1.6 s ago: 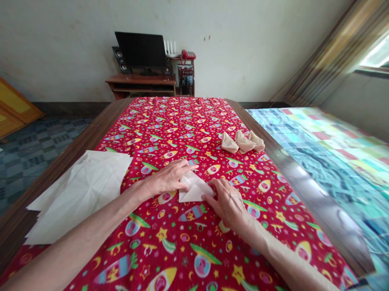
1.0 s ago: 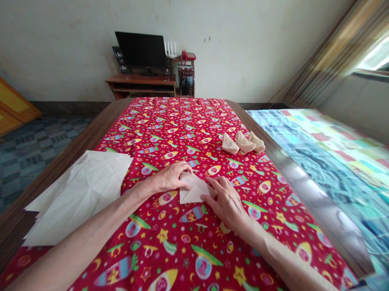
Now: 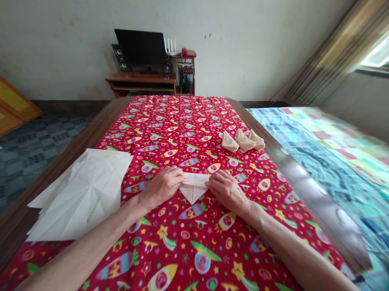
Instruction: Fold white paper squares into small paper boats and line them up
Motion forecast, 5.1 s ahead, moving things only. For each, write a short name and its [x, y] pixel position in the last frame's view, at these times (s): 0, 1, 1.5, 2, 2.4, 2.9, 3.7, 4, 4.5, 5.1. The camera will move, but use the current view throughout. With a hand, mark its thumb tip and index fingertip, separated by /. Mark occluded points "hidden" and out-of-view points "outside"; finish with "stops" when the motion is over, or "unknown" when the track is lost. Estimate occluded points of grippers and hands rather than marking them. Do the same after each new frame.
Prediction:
folded white paper boat: [195, 185] [194, 181] [194, 185] [193, 185] [195, 187] [190, 168] [191, 179] [191, 178] [191, 176] [191, 175]
left hand: [184, 181]/[187, 184] [196, 207]/[204, 188] [174, 205]/[184, 188] [186, 183]/[186, 171] [186, 187]/[180, 184] [176, 168]/[178, 171] [174, 183]/[173, 187] [173, 180]/[170, 185] [188, 193]/[201, 183] [198, 203]/[204, 185]
right hand: [207, 185]/[208, 188] [201, 207]/[196, 189] [214, 201]/[206, 189] [205, 185]/[208, 183] [206, 185]/[205, 169] [206, 172]/[206, 173] [207, 181]/[208, 187] [205, 178]/[210, 184] [205, 178]/[210, 183] [208, 200]/[194, 186]

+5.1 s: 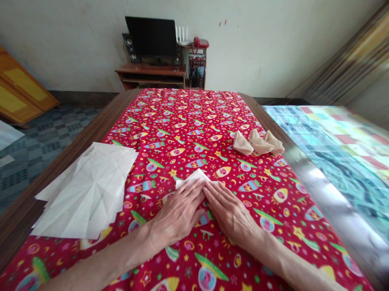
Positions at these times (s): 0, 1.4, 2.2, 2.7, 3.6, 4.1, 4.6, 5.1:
folded white paper boat: [198, 178] [195, 180] [186, 176] [195, 183] [197, 189] stops
left hand: [204, 210]/[212, 191] [184, 184]/[192, 178] [192, 181]/[191, 160] [185, 182]/[193, 164] [188, 187]/[196, 176] [189, 189]/[197, 179] [187, 197]/[196, 196] [186, 196]/[190, 194]
right hand: [216, 208]/[201, 191] [204, 189]/[202, 188] [197, 185]/[196, 185] [204, 181]/[199, 173] [205, 184]/[202, 182] [206, 185]/[202, 183] [207, 191]/[200, 180] [209, 195]/[203, 192]

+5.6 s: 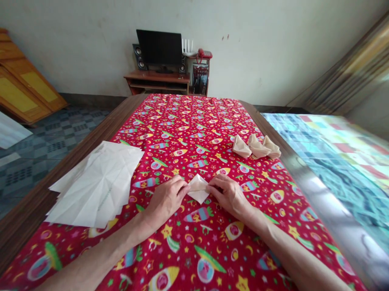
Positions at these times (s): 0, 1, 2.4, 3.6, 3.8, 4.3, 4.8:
folded white paper boat: [198, 189] [199, 189] [199, 189] [198, 187] [206, 183] [198, 186] [198, 186]
left hand: [189, 187]/[186, 191] [190, 185]/[183, 188] [180, 202]/[196, 189] [195, 178]/[195, 186] [197, 182]/[195, 168] [189, 185]/[197, 172] [195, 190]/[198, 187]
right hand: [208, 187]/[208, 190] [209, 185]/[212, 191] [208, 211]/[201, 187] [203, 192]/[196, 180] [212, 178]/[210, 178] [207, 186]/[208, 185] [207, 192]/[200, 192]

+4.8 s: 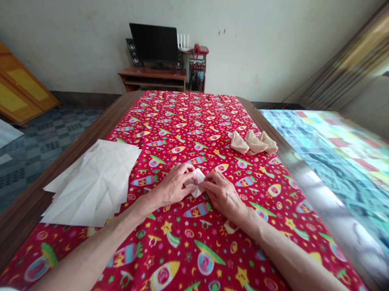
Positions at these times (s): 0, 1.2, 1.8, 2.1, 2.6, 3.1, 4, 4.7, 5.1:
folded white paper boat: [196, 183] [198, 182] [197, 180] [196, 178] [195, 177] [196, 177] [195, 178] [194, 176] [192, 171]
left hand: [194, 186]/[196, 183] [193, 188]/[195, 189] [189, 192]/[196, 191] [188, 185]/[191, 185] [187, 178]/[182, 183] [190, 181]/[192, 179] [187, 192]/[187, 186] [191, 182]/[190, 178] [194, 175]/[192, 171]
right hand: [206, 188]/[199, 188] [216, 193]/[204, 197] [203, 194]/[197, 188] [203, 184]/[201, 187] [201, 177]/[205, 183] [201, 178]/[206, 182] [212, 190]/[203, 183] [200, 182]/[203, 183] [198, 175]/[200, 180]

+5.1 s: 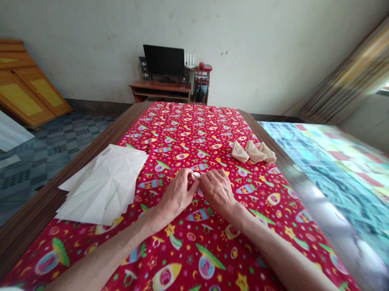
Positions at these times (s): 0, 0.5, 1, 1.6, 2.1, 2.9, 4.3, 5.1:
folded white paper boat: [195, 176] [199, 183] [199, 187] [200, 190] [201, 192] [200, 191] [199, 192] [194, 185]
left hand: [196, 180]/[195, 176] [193, 182]/[200, 176] [192, 185]/[201, 179] [193, 195]/[196, 195] [195, 195]/[201, 183] [194, 195]/[195, 196] [195, 190]/[190, 192] [190, 184]/[189, 188]
right hand: [200, 180]/[203, 185] [202, 181]/[202, 179] [207, 187]/[203, 182] [208, 193]/[204, 192] [205, 197]/[201, 184] [208, 195]/[204, 194] [204, 191]/[208, 193] [203, 191]/[203, 192]

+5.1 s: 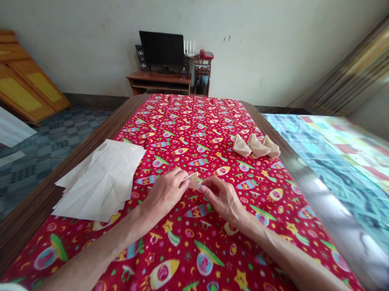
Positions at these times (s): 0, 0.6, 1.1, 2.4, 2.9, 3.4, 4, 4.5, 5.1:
folded white paper boat: [193, 180] [199, 190] [197, 190] [197, 191] [198, 193] [201, 194] [203, 173] [199, 179] [199, 182]
left hand: [188, 179]/[187, 183] [199, 192]/[195, 193] [192, 190]/[192, 193] [191, 180]/[191, 180] [197, 185]/[194, 187] [200, 184]/[200, 186] [184, 167]/[182, 170] [184, 172]/[183, 175] [182, 176]/[189, 168]
right hand: [202, 187]/[202, 188] [205, 194]/[203, 195] [203, 192]/[204, 197] [205, 191]/[207, 195] [203, 192]/[205, 187] [207, 186]/[208, 191] [223, 172]/[222, 175] [214, 180]/[214, 165] [214, 178]/[213, 181]

